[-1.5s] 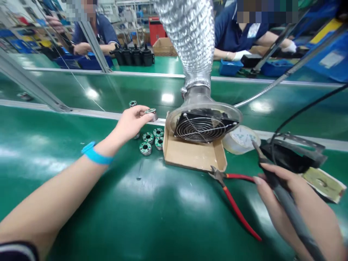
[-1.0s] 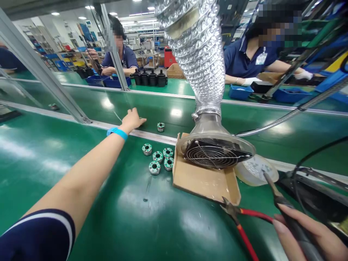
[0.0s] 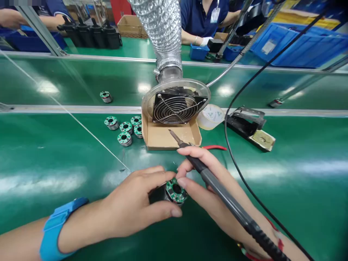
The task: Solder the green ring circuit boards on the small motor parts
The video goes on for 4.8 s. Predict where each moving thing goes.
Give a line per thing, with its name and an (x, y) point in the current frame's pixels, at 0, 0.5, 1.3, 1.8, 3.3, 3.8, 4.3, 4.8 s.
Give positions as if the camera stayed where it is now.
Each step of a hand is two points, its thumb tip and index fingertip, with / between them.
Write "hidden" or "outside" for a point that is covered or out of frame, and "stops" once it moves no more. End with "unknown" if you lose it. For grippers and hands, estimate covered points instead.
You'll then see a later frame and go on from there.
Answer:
soldering iron: (217, 187) (193, 186) (230, 196) (226, 193) (227, 177) (230, 153) (223, 161) (214, 177)
red-handled cutting pliers: (213, 148) (213, 148) (213, 148) (213, 148) (213, 148) (213, 148) (205, 160) (192, 178)
motor part with green ring board: (176, 191) (172, 174) (170, 168) (170, 168) (170, 169) (172, 168) (170, 169) (166, 172)
thin solder wire: (82, 125) (82, 125) (98, 110) (101, 118) (97, 125) stops
left hand: (183, 207)/(183, 191) (168, 183)/(171, 173) (154, 166)/(160, 172) (158, 168)/(163, 173) (163, 167)/(173, 162) (166, 174)/(172, 157) (170, 178)/(172, 163) (172, 182)/(164, 169)
right hand: (182, 176)/(179, 153) (172, 178)/(177, 153) (206, 182)/(205, 180) (207, 180)/(204, 179) (204, 169)/(204, 169) (219, 149)/(215, 136) (210, 166)/(210, 155) (206, 181)/(197, 171)

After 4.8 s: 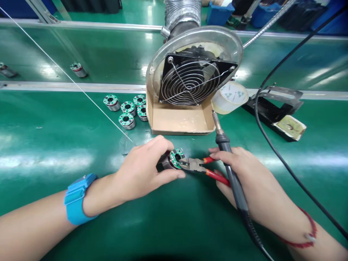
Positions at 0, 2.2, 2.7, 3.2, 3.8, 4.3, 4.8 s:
soldering iron: (229, 167) hidden hidden (258, 158) (251, 179) (196, 165) (252, 187)
red-handled cutting pliers: (204, 166) (211, 140) stops
motor part with green ring board: (174, 159) (15, 69) stops
motor part with green ring board: (79, 70) (79, 70) (11, 59) (115, 148) (191, 186) (177, 158) (175, 154)
thin solder wire: (82, 90) (82, 90) (82, 90) (82, 90) (82, 90) (82, 90) (81, 71)
left hand: (179, 169)/(170, 155) (68, 71)/(60, 60) (58, 83)/(54, 78) (126, 157)/(130, 142) (198, 207)/(196, 196) (167, 165)/(171, 152) (157, 155)/(168, 149)

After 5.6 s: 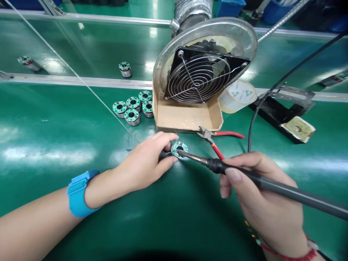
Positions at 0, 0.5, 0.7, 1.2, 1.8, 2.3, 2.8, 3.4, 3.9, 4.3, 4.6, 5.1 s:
soldering iron: (258, 181) (253, 165) (252, 166) (244, 153) (240, 146) (238, 166) (251, 144) (252, 137) (260, 142) (270, 148) (280, 155) (268, 179)
red-handled cutting pliers: (215, 139) (215, 139) (215, 139) (215, 139) (217, 141) (208, 164) (221, 136) (220, 140) stops
motor part with green ring board: (179, 151) (179, 150) (179, 150) (179, 150) (180, 151) (178, 155) (159, 114) (108, 53) (72, 41) stops
motor part with green ring board: (125, 70) (125, 70) (125, 70) (125, 70) (125, 70) (125, 70) (125, 70) (125, 70) (44, 51) (89, 124) (127, 144) (201, 188)
left hand: (171, 155)/(178, 142) (173, 155)/(178, 145) (173, 155)/(178, 145) (171, 153)/(182, 144) (175, 159)/(184, 143) (177, 162)/(173, 151) (159, 127)/(152, 108) (114, 64)/(100, 52) (74, 77)/(65, 71) (103, 137)/(102, 118) (132, 153)/(134, 134) (198, 205)/(209, 185)
right hand: (222, 165)/(224, 165) (225, 151)/(227, 159) (225, 153)/(229, 160) unknown

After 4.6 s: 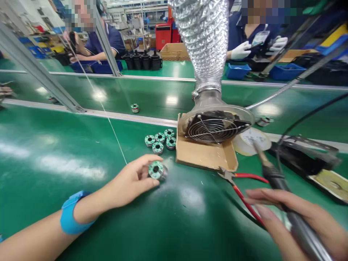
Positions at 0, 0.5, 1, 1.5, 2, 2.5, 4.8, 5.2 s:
soldering iron: (288, 207) (272, 225) (245, 210) (238, 219) (280, 248) (275, 243) hidden (272, 237)
motor part with green ring board: (157, 171) (218, 223) (209, 204) (199, 189) stops
thin solder wire: (109, 120) (109, 120) (109, 120) (131, 126) (150, 122) (148, 126) (142, 133) (142, 133)
left hand: (158, 179)/(160, 163) (214, 239)/(224, 225) (207, 216)/(214, 204) (179, 179)/(186, 172) (184, 183)/(195, 179) (187, 185)/(194, 185) (189, 190)/(201, 183) (189, 190)/(202, 183)
right hand: (252, 207)/(251, 198) (223, 205)/(223, 191) (212, 201)/(218, 181) (217, 198)/(206, 180) (251, 225)/(249, 223) (252, 220)/(250, 222) unknown

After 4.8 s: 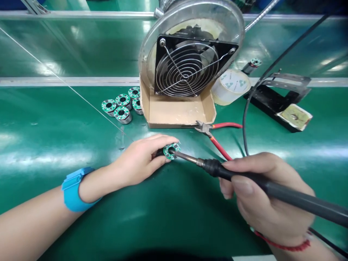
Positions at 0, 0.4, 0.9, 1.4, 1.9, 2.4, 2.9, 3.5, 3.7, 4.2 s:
soldering iron: hidden (248, 179) (248, 178) (271, 165) (237, 138) (225, 165) (235, 145) (246, 129) (250, 119) hidden
red-handled cutting pliers: (214, 133) (214, 133) (214, 133) (214, 133) (214, 133) (200, 160) (209, 140) (207, 137) stops
motor part with green ring board: (171, 152) (170, 151) (171, 152) (171, 152) (168, 146) (166, 153) (160, 140) outside outside outside
motor part with green ring board: hidden hidden (76, 57) (76, 57) (76, 57) (76, 57) (76, 57) (76, 57) (81, 69) (97, 107)
left hand: (164, 154)/(178, 143) (164, 154)/(178, 143) (165, 154)/(179, 143) (165, 154)/(178, 144) (171, 154)/(167, 144) (169, 160)/(161, 150) (162, 145)/(156, 130) (117, 63)/(110, 56) (85, 55)/(73, 46) (104, 112)/(105, 100)

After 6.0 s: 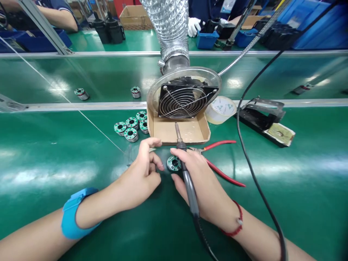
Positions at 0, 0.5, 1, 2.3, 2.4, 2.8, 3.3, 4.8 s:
soldering iron: (188, 178) (226, 184) (242, 201) (232, 177) (232, 177) (234, 175) (245, 161) (247, 151)
motor part with green ring board: (135, 92) (135, 92) (135, 92) (135, 92) (135, 92) (135, 92) (76, 93) (112, 132)
thin solder wire: (87, 118) (90, 114) (95, 109) (99, 117) stops
left hand: (157, 174)/(162, 145) (158, 161)/(159, 169) (158, 161)/(162, 167) (167, 166)/(173, 157) (167, 166)/(173, 157) (165, 163)/(169, 151) (90, 96)/(69, 88) (167, 170)/(171, 150)
right hand: (178, 170)/(168, 153) (197, 163)/(198, 145) (214, 184)/(215, 180) (209, 168)/(211, 172) (210, 168)/(211, 172) (215, 163)/(218, 169) (227, 156)/(227, 158) (232, 142)/(228, 129)

